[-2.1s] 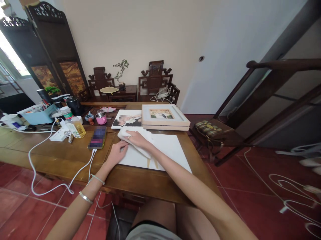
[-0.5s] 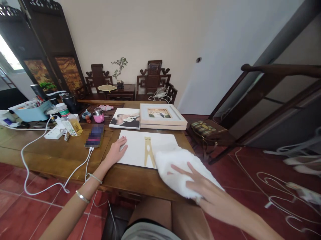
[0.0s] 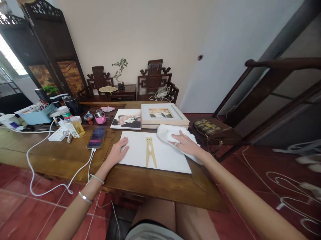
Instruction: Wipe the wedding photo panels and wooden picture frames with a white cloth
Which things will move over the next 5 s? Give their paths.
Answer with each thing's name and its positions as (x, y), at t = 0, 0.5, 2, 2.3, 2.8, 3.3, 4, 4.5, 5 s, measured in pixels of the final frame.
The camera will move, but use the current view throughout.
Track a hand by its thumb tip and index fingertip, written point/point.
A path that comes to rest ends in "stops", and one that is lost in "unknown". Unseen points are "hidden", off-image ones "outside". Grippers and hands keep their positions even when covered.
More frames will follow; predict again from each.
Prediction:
white cloth: (177, 139) (189, 151) (177, 147) (183, 170) (171, 149) (162, 139) (157, 155) (156, 155) (154, 137)
right hand: (176, 144)/(168, 141) (208, 172)/(190, 169) (187, 162)/(172, 158) (200, 195)/(177, 189) (174, 164)/(158, 159) (164, 151)/(150, 146) (166, 173)/(147, 169) (155, 172)/(141, 169) (156, 147)/(144, 145)

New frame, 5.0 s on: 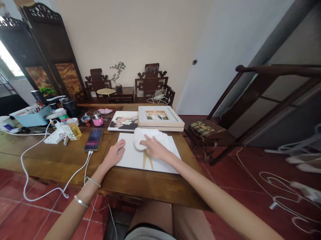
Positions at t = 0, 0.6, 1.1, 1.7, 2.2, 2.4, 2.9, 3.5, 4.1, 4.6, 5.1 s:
white cloth: (150, 139) (145, 160) (142, 142) (142, 139) (140, 157) (142, 140) (146, 135) (175, 166) (169, 154) (174, 137) (180, 170)
right hand: (152, 149)/(140, 147) (147, 177)/(132, 176) (139, 153)/(128, 149) (135, 148)/(127, 143) (145, 171)/(135, 172) (139, 145)/(132, 145) (140, 137)/(136, 138) (183, 189)/(165, 184) (175, 170)/(162, 167) (177, 147)/(168, 144) (192, 190)/(182, 192)

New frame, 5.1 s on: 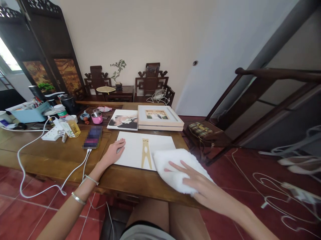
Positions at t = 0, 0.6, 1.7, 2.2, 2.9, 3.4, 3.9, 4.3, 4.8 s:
white cloth: (180, 169) (173, 142) (175, 167) (165, 138) (158, 144) (156, 156) (154, 139) (151, 160) (151, 137)
right hand: (191, 189)/(180, 191) (177, 154)/(167, 149) (185, 187)/(171, 187) (160, 146)/(152, 141) (159, 154)/(148, 152) (160, 173)/(146, 171) (152, 148)/(142, 144) (155, 180)/(142, 178) (147, 146)/(139, 143)

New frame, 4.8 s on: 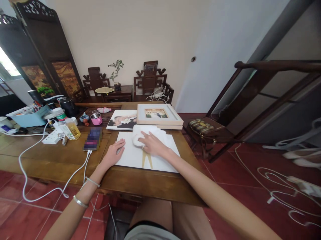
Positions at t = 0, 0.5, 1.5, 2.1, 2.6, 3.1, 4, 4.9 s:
white cloth: (149, 137) (148, 162) (143, 149) (137, 160) (133, 134) (145, 134) (166, 134) (174, 136)
left hand: (125, 148)/(128, 143) (123, 147)/(127, 142) (122, 147)/(126, 143) (117, 141)/(121, 137) (123, 146)/(127, 144) (123, 146)/(126, 144) (127, 149)/(127, 143) (126, 149)/(127, 143)
right hand: (146, 146)/(138, 143) (145, 183)/(135, 179) (144, 162)/(134, 159) (144, 179)/(133, 179) (126, 138)/(123, 138) unknown

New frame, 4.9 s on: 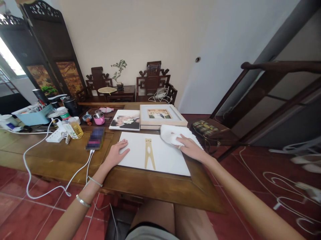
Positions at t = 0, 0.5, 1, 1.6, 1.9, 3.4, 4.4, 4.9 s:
white cloth: (179, 137) (183, 171) (172, 147) (163, 139) (158, 153) (144, 141) (141, 162) (142, 139)
left hand: (129, 149)/(130, 143) (129, 150)/(130, 143) (129, 149)/(130, 143) (128, 148)/(130, 142) (128, 148)/(130, 142) (125, 146)/(128, 141) (120, 141)/(124, 134) (127, 148)/(130, 143)
right hand: (179, 147)/(173, 146) (202, 192)/(186, 190) (171, 160)/(161, 157) (159, 149)/(150, 147) (154, 168)/(143, 163) (138, 153)/(131, 149) (138, 183)/(130, 180) (129, 137)/(127, 135)

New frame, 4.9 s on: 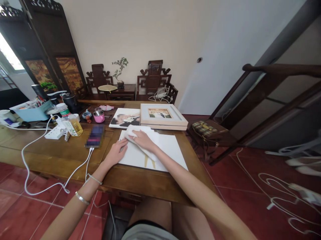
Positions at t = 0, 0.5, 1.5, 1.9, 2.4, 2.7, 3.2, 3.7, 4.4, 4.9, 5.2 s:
white cloth: (142, 137) (171, 141) (146, 155) (187, 157) (156, 145) (145, 159) (214, 152) (190, 150) (176, 163) stops
dark wedding photo panel with white back: (151, 151) (151, 151) (151, 151) (153, 152) (149, 150) (145, 154) (167, 139) (142, 165) (120, 158) (114, 153) (114, 153)
left hand: (128, 146)/(131, 141) (126, 147)/(130, 142) (124, 144)/(127, 139) (124, 145)/(122, 142) (120, 148)/(115, 136) (113, 150)/(109, 135) (126, 167)/(123, 157) (124, 188)/(117, 171) (112, 181)/(105, 169) (107, 172)/(102, 164) (106, 171)/(101, 163)
right hand: (130, 135)/(128, 134) (164, 144)/(158, 140) (148, 172)/(138, 170) (184, 165)/(179, 164) (149, 152)/(146, 153) (139, 182)/(135, 178) (199, 126)/(198, 122) (187, 135)/(186, 134) (141, 131)/(139, 130) (128, 127)/(125, 126) (128, 128)/(125, 122)

